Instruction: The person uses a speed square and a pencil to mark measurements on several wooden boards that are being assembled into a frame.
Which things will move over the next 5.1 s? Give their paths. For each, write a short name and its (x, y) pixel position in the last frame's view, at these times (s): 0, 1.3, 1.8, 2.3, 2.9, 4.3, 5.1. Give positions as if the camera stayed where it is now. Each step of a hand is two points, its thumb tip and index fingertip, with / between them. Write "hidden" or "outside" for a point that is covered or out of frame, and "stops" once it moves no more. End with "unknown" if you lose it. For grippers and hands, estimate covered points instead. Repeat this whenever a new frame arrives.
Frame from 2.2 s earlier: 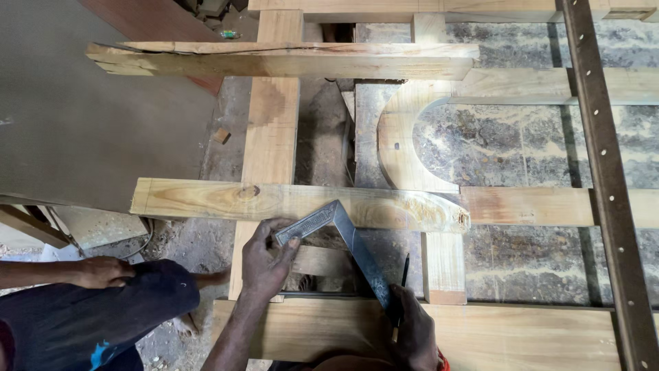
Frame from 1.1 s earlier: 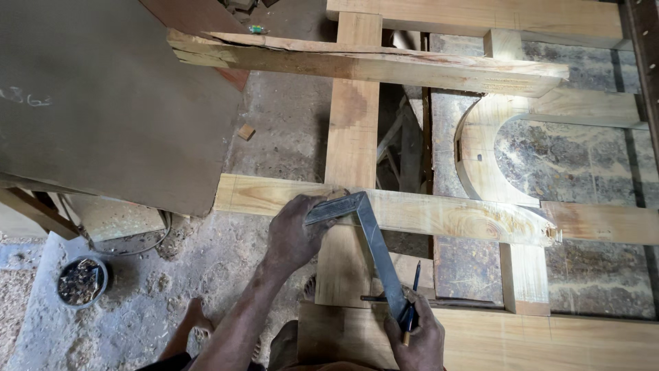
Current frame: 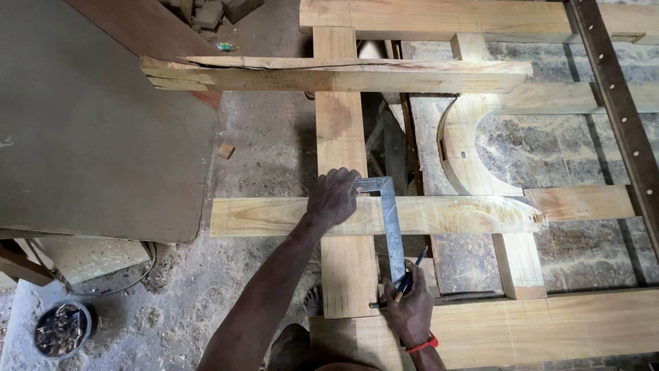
blue pencil: (411, 273) (406, 281) (408, 280) (409, 278) (415, 272) (382, 243) (386, 251)
right hand: (388, 283)/(405, 265) (378, 287)/(403, 268) (376, 284)/(404, 266) (378, 284)/(403, 265) (398, 277)/(406, 259) (376, 235)/(381, 232) (380, 239)/(381, 232)

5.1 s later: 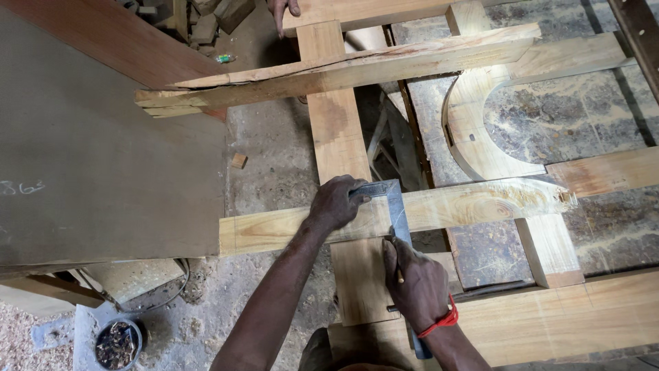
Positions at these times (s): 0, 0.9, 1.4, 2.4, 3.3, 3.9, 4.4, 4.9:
metal L-shaped try square: (399, 221) (396, 216) (400, 228) (406, 226) (409, 224) (409, 222) (422, 211) (424, 214)
blue pencil: (396, 258) (394, 241) (440, 297) (426, 283) (430, 283) (430, 280) (445, 270) (445, 266)
left hand: (370, 198)/(362, 185) (367, 198)/(360, 185) (367, 199)/(362, 184) (350, 211)/(333, 176) (252, 268)/(220, 245) (247, 268)/(211, 243) (242, 261)/(224, 236) (247, 260)/(226, 238)
right hand: (389, 247)/(391, 237) (384, 230)/(395, 242) (426, 290)/(429, 280) (404, 288)/(418, 275) (408, 288)/(422, 276) (406, 285)/(423, 277) (421, 275)/(434, 272) (419, 265)/(433, 260)

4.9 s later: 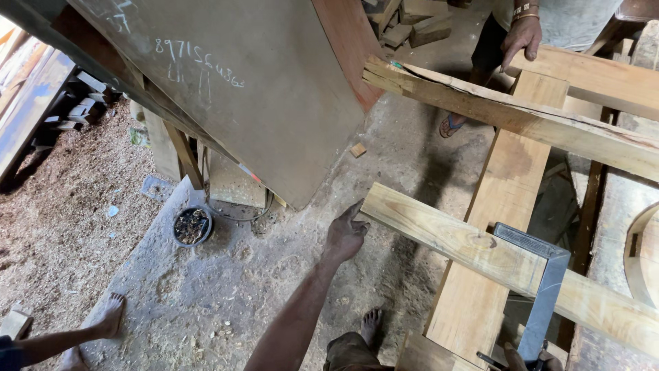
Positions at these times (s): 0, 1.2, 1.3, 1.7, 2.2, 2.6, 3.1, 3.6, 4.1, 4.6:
metal L-shaped try square: (546, 299) (496, 342) (494, 347) (481, 353) (502, 356) (501, 358) outside outside outside outside
blue pencil: (540, 361) outside outside outside outside outside outside outside outside outside
left hand: (368, 227)/(361, 199) (365, 226)/(354, 190) (370, 225)/(360, 187) (406, 245)/(433, 212) (397, 228)/(434, 207) (400, 230)/(435, 206) (402, 234)/(435, 205) (403, 239)/(436, 207) (394, 230)/(433, 205) (396, 230)/(435, 207)
right hand: (509, 340)/(526, 346) outside outside outside outside outside outside outside outside outside

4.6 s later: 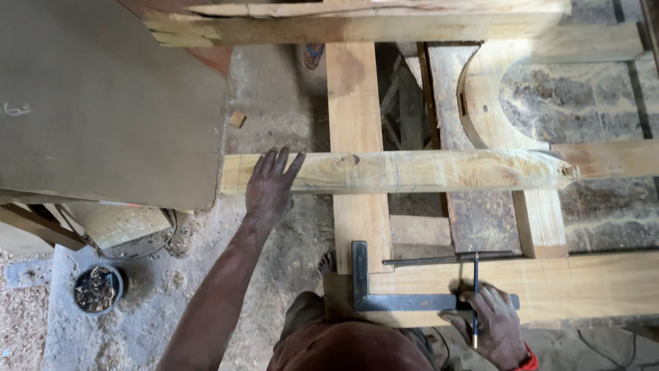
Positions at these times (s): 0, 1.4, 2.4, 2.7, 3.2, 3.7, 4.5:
metal L-shaped try square: (404, 302) (403, 306) (402, 310) (403, 308) (403, 305) (359, 276) (410, 288)
blue pencil: (476, 297) (478, 280) (478, 282) (479, 280) (468, 287) (453, 301) (473, 303)
pale wooden board with knots: (396, 171) (404, 160) (400, 150) (402, 150) (406, 148) (411, 160) (396, 214)
left hand: (280, 191)/(301, 152) (277, 180)/(298, 150) (282, 177)/(298, 153) (284, 176)/(300, 151) (321, 177)/(306, 144) (337, 180)/(314, 152) (329, 227)/(300, 214)
right hand: (447, 315)/(461, 295) (455, 297)/(459, 281) (452, 299)/(455, 283) (452, 299)/(454, 282) (447, 299)/(449, 281) (429, 303)/(430, 285) (461, 328)/(461, 311)

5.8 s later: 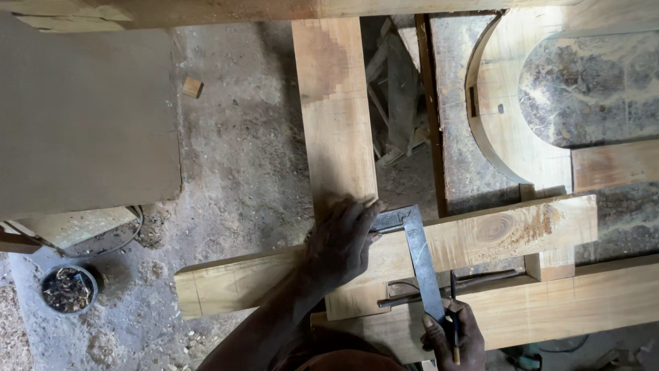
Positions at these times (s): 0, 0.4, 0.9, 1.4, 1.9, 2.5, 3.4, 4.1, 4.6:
metal L-shaped try square: (422, 258) (407, 264) (405, 267) (412, 258) (413, 264) (410, 263) (407, 263) (424, 267) (422, 265)
blue pencil: (454, 316) (436, 308) (442, 320) (448, 330) (438, 290) (441, 291) (446, 294) (477, 316) (488, 323)
right hand: (428, 320)/(437, 306) (412, 317)/(422, 302) (420, 316)/(427, 307) (439, 347)/(436, 330) (443, 290)/(438, 272) (436, 288)/(432, 268) (440, 291)/(436, 269) (482, 329)/(476, 302) (492, 334)/(493, 309)

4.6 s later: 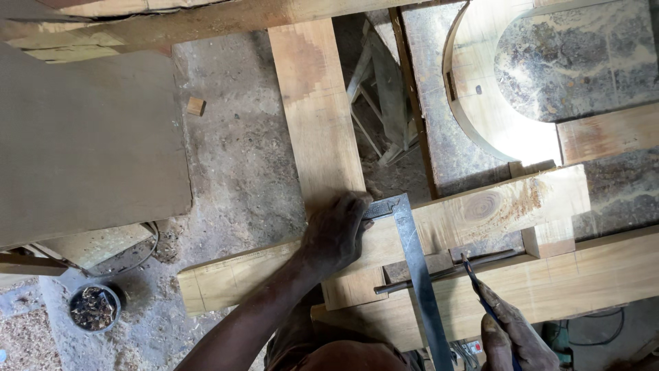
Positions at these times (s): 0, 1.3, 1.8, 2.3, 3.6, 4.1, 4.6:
metal L-shaped try square: (413, 249) (411, 237) (408, 228) (409, 226) (415, 241) (478, 227) (546, 259)
blue pencil: (486, 304) (414, 283) (408, 265) (410, 267) (433, 307) (493, 309) (541, 345)
pale wooden board with knots: (391, 239) (386, 239) (384, 241) (386, 238) (393, 242) (380, 234) (378, 229)
left hand: (369, 223)/(367, 201) (369, 222)/(368, 199) (370, 222)/(368, 199) (370, 221)/(370, 198) (345, 270)/(326, 222) (274, 266)/(291, 235) (278, 286)/(288, 227)
right hand: (491, 313)/(490, 289) (408, 283)/(413, 256) (401, 263)/(404, 237) (402, 266)/(403, 246) (420, 310)/(439, 286) (464, 305)/(490, 283) (506, 333)/(536, 316)

